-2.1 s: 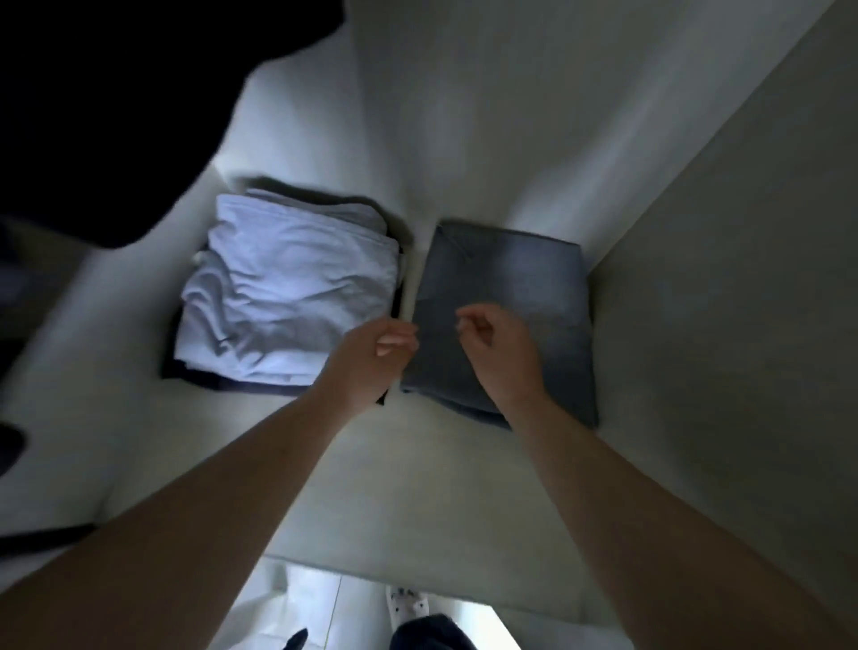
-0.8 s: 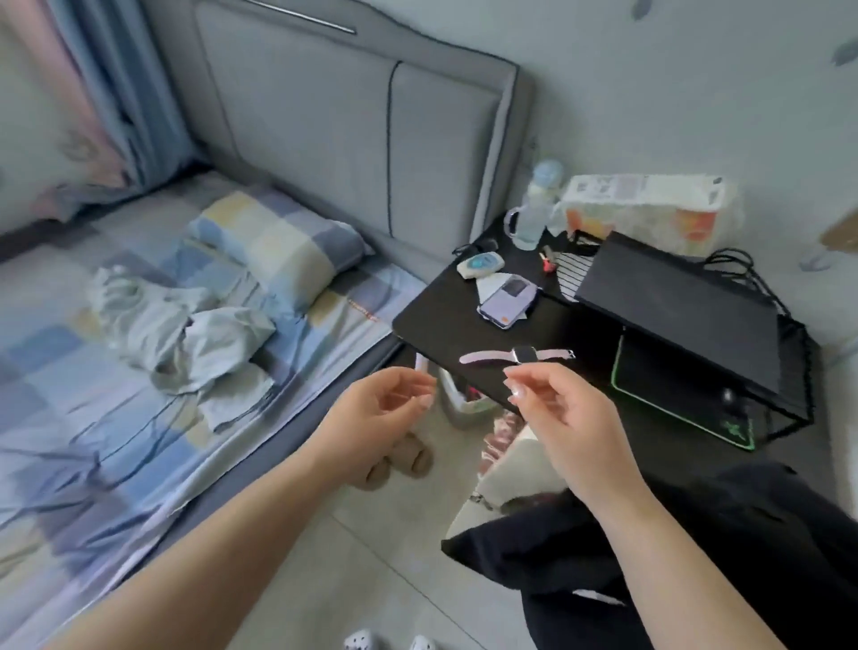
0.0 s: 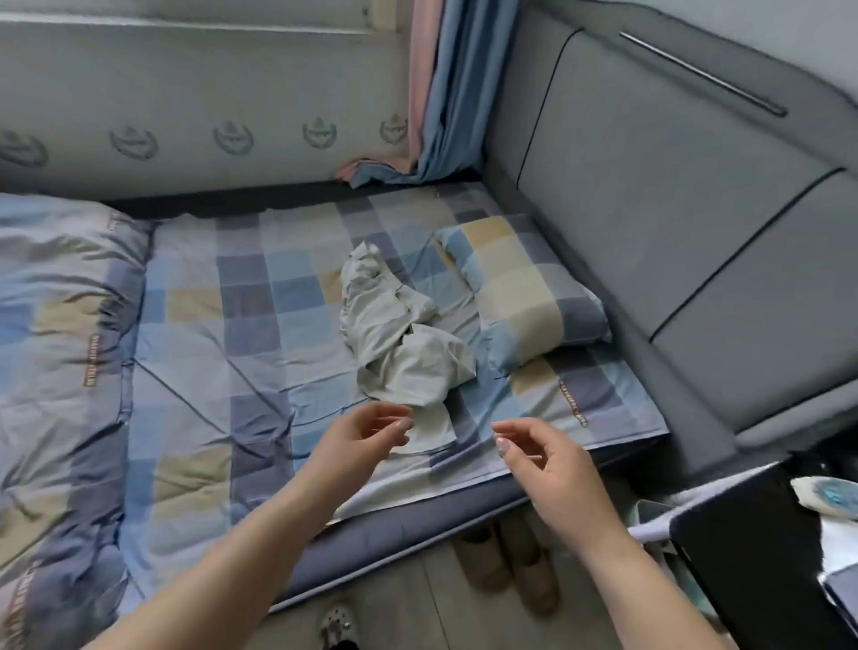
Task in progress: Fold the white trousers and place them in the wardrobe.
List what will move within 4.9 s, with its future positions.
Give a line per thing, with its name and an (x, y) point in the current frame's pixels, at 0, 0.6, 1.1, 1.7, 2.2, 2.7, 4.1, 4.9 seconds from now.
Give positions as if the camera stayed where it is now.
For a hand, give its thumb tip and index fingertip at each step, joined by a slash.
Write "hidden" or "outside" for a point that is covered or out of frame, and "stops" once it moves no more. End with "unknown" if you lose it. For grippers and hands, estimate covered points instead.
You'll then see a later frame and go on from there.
white trousers: (399, 348) (399, 348) (399, 348) (395, 339) (403, 326) (417, 259) (60, 224) (151, 211)
left hand: (406, 420)/(414, 416) (365, 320)/(367, 318) (377, 335)/(375, 331) (396, 344)/(401, 339) (391, 314)/(396, 305) (402, 199)/(399, 191) (21, 309)/(47, 254) (122, 288)/(92, 232)
right hand: (498, 443)/(491, 432) (420, 323)/(415, 317) (396, 340)/(395, 336) (392, 320)/(410, 326) (401, 278)/(397, 276) (431, 214)/(411, 212) outside outside

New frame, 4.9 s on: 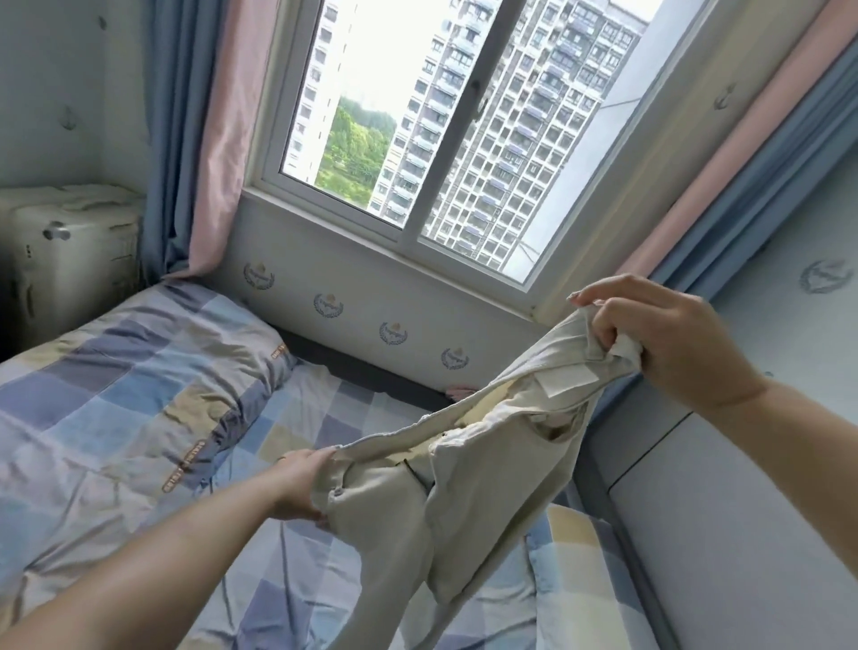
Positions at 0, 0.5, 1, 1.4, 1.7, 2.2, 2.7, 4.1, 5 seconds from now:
white trousers: (436, 509) (482, 520) (442, 559) (412, 561) (434, 561) (447, 531) (468, 554) (83, 638) outside
left hand: (334, 513)/(335, 443) (325, 473)/(324, 467) (315, 353)/(302, 352) (314, 342)/(315, 334) (309, 340)/(284, 328) (359, 304)/(334, 297) (375, 326)/(358, 325) outside outside
right hand: (597, 330)/(606, 342) (654, 397)/(650, 391) (576, 498)/(536, 456) (593, 521)/(566, 517) (607, 472)/(621, 450) (620, 426)/(620, 421) (638, 404)/(655, 406) (180, 381)/(176, 387) outside

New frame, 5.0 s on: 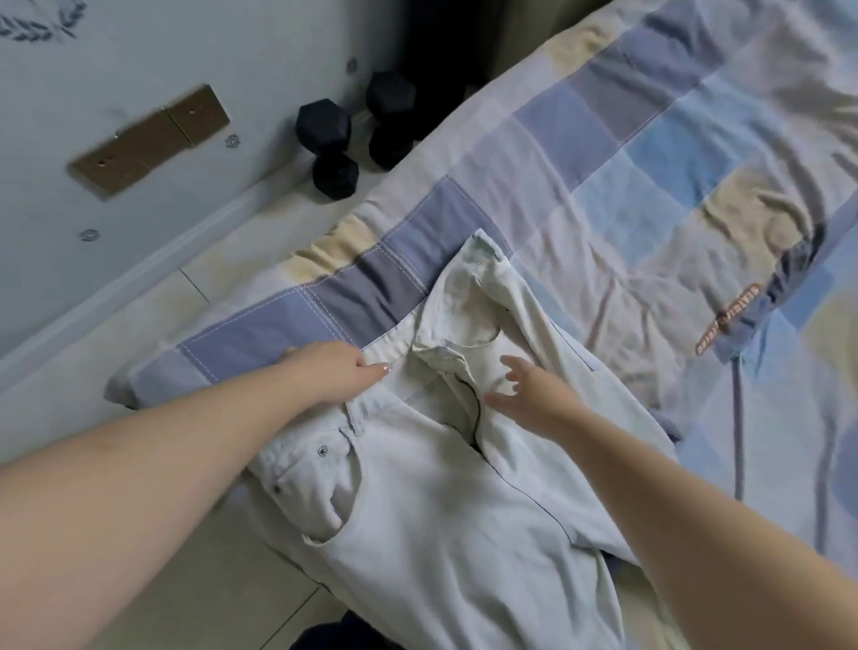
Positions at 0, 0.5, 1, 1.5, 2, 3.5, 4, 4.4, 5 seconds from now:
white trousers: (509, 503) (521, 491) (556, 495) (631, 541) (631, 541) outside outside outside outside
left hand: (386, 365)/(355, 391) (385, 366)/(424, 350) (398, 344)/(412, 329) (633, 570)/(661, 578) outside outside outside outside outside
right hand: (480, 394)/(501, 353) (527, 377)/(518, 374) (466, 434)/(463, 400) (727, 622)/(727, 617) outside outside outside outside outside

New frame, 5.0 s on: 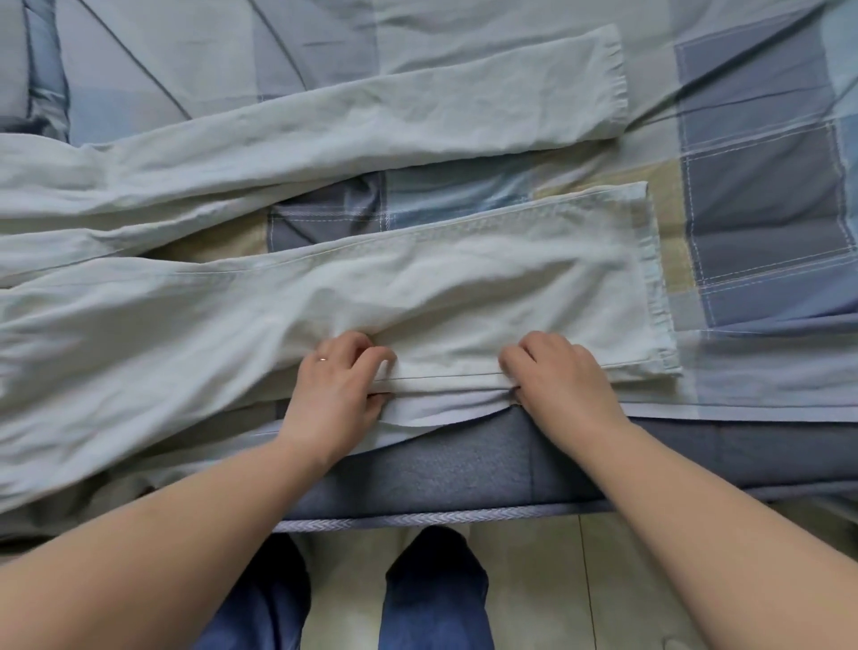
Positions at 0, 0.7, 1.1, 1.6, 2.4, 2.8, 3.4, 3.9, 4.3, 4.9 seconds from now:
white trousers: (228, 308) (127, 358) (124, 327) (110, 245) (223, 177) (202, 130) (98, 198) (47, 234) outside outside
left hand: (372, 405)/(380, 368) (284, 468)/(288, 444) (109, 351)/(106, 318) (45, 269)/(66, 252) (168, 74)/(201, 121) (305, 141)/(287, 89) (312, 193)/(314, 156) outside outside outside
right hand: (528, 376)/(510, 358) (536, 456)/(542, 450) (293, 379)/(284, 339) (234, 251)/(214, 217) (448, 66)/(496, 89) (450, 126)/(443, 75) (501, 124)/(492, 128) (77, 164)/(28, 113) outside outside

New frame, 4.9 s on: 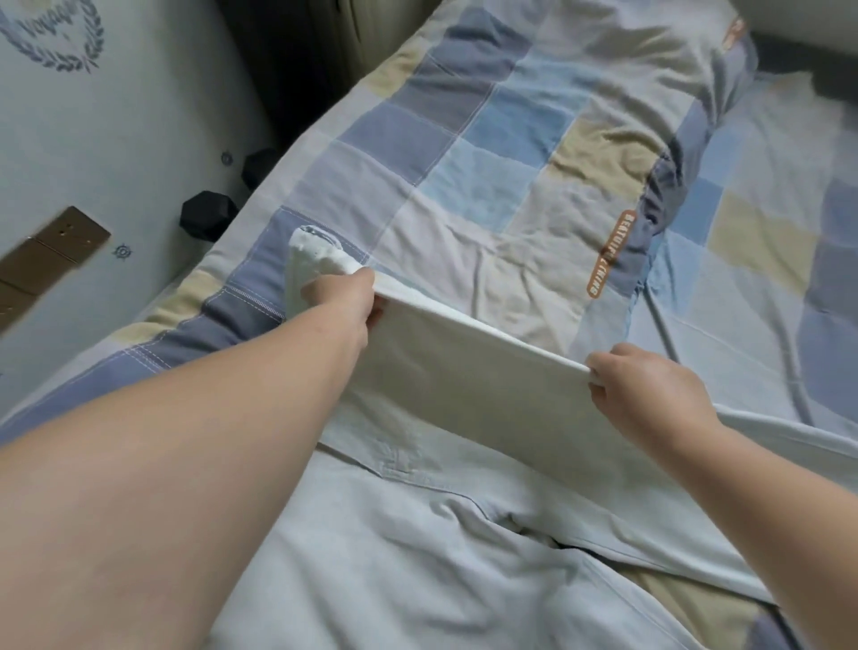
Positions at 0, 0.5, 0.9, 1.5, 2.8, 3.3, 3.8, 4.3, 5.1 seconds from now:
white trousers: (523, 469) outside outside outside outside outside outside outside outside
left hand: (371, 276)/(358, 275) (240, 430)/(229, 422) (119, 556)/(125, 555) (98, 501)/(24, 454) outside outside outside outside outside
right hand: (598, 374)/(592, 371) (691, 607)/(667, 569) outside outside outside outside outside outside outside

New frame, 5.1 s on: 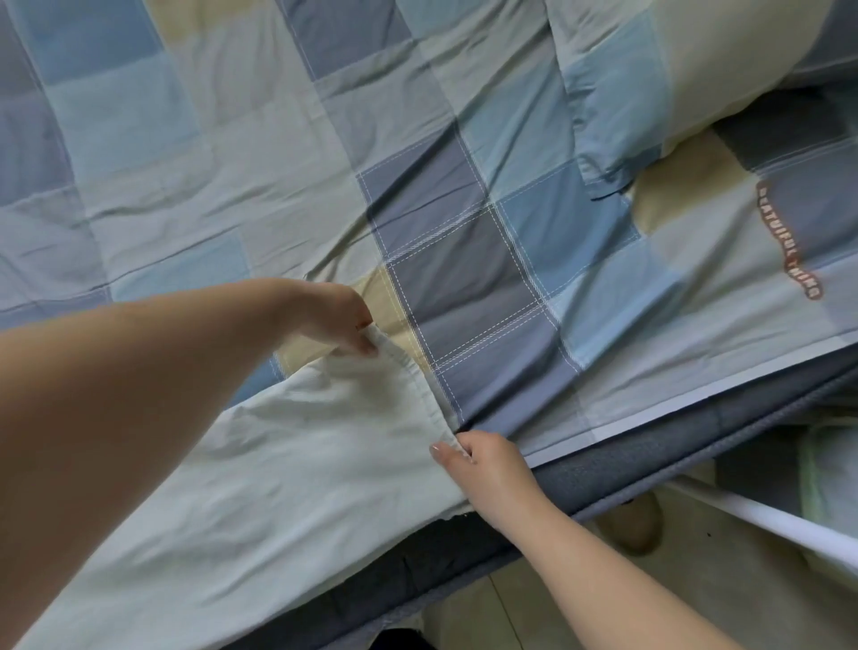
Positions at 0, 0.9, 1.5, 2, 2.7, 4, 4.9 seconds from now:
white trousers: (255, 523) (119, 482) (119, 482) (119, 482) (119, 482) outside outside
left hand: (376, 355)/(361, 349) (279, 437)/(264, 386) (137, 471)/(102, 434) (307, 408)/(279, 349) (306, 410)/(281, 358) (204, 385)/(210, 401) outside
right hand: (432, 439)/(464, 471) (301, 439)/(278, 394) (337, 321)/(337, 298) (327, 307)/(334, 292) (303, 379)/(293, 329) (166, 471)/(153, 450) outside

